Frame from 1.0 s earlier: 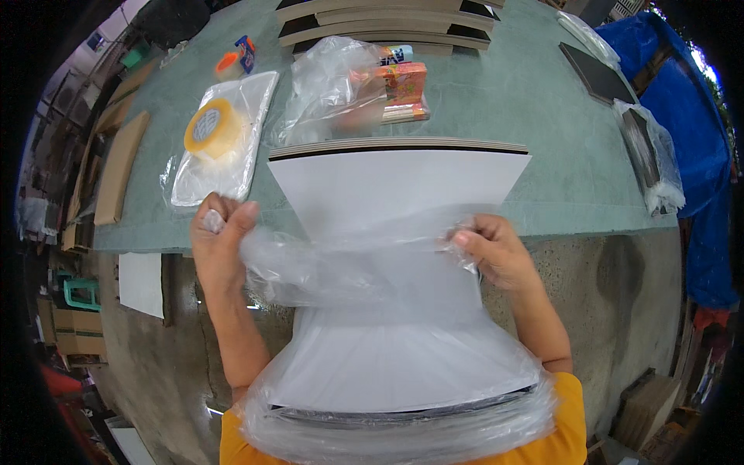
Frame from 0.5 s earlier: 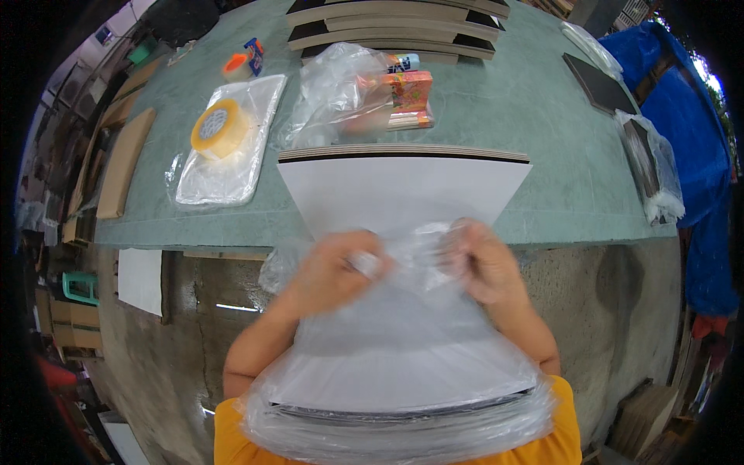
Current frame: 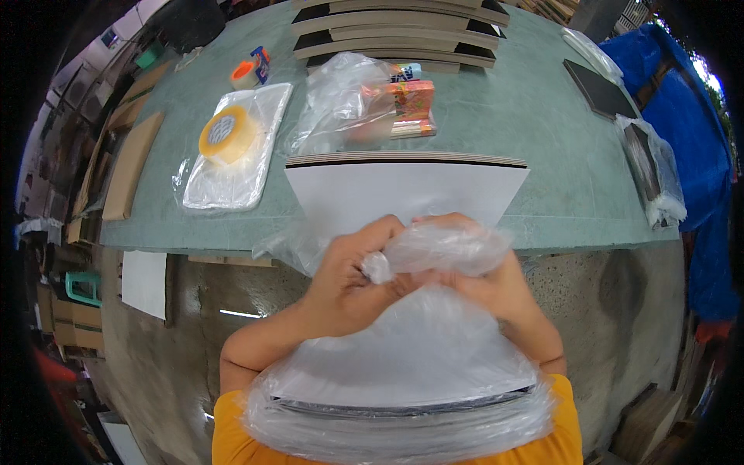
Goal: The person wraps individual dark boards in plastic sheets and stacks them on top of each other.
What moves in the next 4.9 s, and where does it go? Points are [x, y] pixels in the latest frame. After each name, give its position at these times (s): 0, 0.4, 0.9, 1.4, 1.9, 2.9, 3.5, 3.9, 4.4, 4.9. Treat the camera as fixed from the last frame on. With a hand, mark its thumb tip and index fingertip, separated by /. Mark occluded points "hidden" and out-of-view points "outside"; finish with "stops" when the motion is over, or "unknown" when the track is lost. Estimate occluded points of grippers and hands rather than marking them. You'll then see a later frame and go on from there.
clear plastic bag: [424, 253] [447, 284] [410, 268] [396, 232] [409, 305] [403, 358] stops
dark board with one white face: [405, 212] [405, 212] [405, 212] [397, 229] [406, 298] [403, 354] stops
clear plastic bag: hidden hidden hidden hidden hidden [380, 280] [397, 279] [401, 269] [406, 277] [381, 237]
left hand: [422, 281]/[427, 268] [382, 290]/[388, 298] [333, 312]/[326, 302] [273, 220]/[295, 162] [330, 282]/[333, 277] [423, 246]/[426, 241] [403, 277]/[404, 227] [386, 272]/[385, 233] [291, 205]/[293, 217] [296, 212]/[288, 208]
right hand: [448, 269]/[445, 239] [467, 339]/[443, 325] [504, 251]/[505, 240] [542, 228]/[528, 180] [464, 285]/[459, 283] [400, 289]/[396, 280] [440, 268]/[438, 245] [455, 251]/[453, 249] [478, 245]/[460, 249] [470, 255]/[462, 274]

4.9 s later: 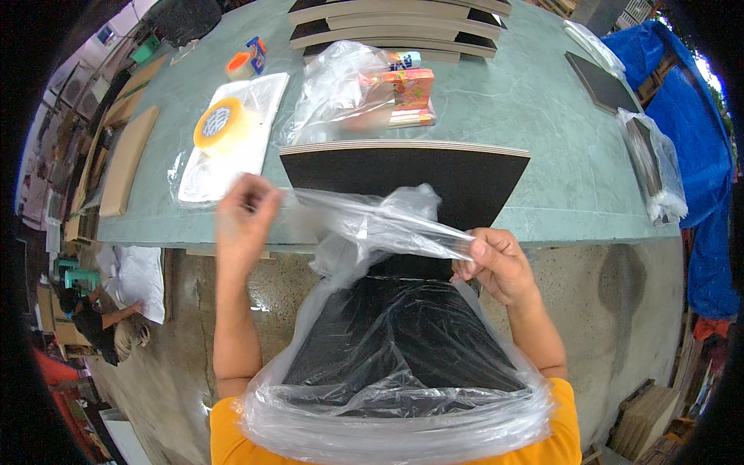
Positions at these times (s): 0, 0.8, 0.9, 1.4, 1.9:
clear plastic bag: [378, 228] [459, 299] [417, 320] [433, 256] [362, 197]
left hand: [290, 203]/[282, 199] [391, 243]/[392, 274] [396, 290]/[397, 301] [356, 318]/[354, 304] [237, 175]/[224, 138]
right hand: [471, 246]/[463, 266] [473, 372]/[449, 360] [456, 364]/[445, 343] [495, 275]/[492, 260] [503, 220]/[496, 174]

